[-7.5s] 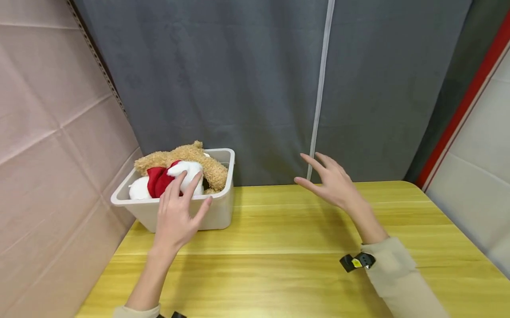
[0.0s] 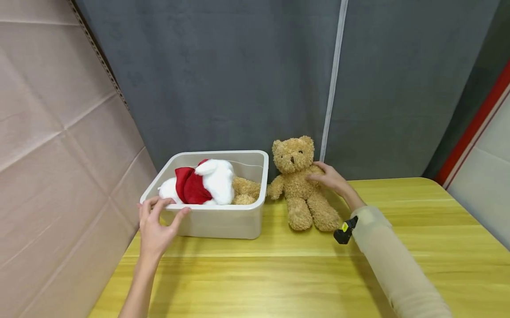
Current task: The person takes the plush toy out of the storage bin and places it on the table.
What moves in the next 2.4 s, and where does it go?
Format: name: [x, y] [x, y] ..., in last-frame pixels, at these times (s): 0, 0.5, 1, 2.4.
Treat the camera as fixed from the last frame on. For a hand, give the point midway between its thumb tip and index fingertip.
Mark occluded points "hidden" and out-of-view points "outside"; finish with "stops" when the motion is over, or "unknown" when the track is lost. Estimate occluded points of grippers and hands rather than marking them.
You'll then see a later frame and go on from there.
right hand: [311, 169] [313, 168] [315, 172] [295, 142]

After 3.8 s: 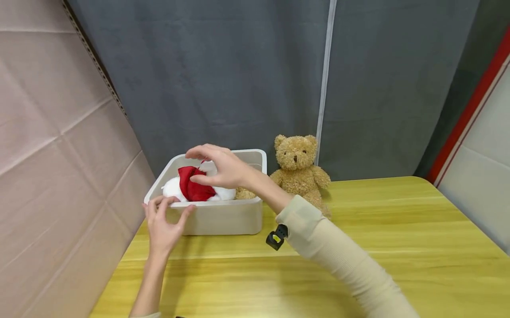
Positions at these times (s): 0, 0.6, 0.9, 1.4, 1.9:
white plush dog in red vest: [197, 186] [205, 177] [226, 169] [224, 166] [229, 146]
right hand: [188, 168] [201, 179] [227, 169] [231, 166] [237, 148]

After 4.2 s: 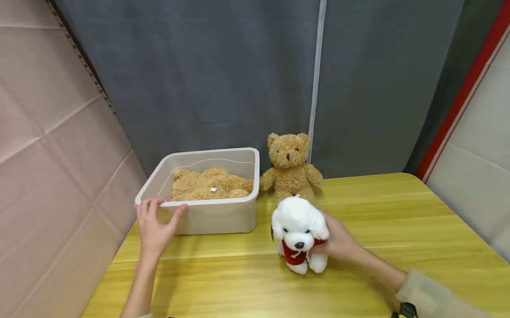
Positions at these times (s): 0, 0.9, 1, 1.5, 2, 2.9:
white plush dog in red vest: [300, 235] [309, 247] stops
right hand: [307, 231] [314, 239] [314, 240] [321, 230] [321, 191] [272, 132]

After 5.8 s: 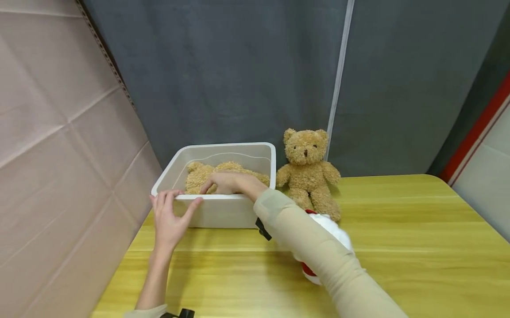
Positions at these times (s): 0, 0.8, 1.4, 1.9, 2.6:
tan teddy bear: [223, 176] [219, 179] [214, 180] [209, 180] [215, 167]
right hand: [202, 200] [215, 189] [213, 160] [204, 178] [212, 156]

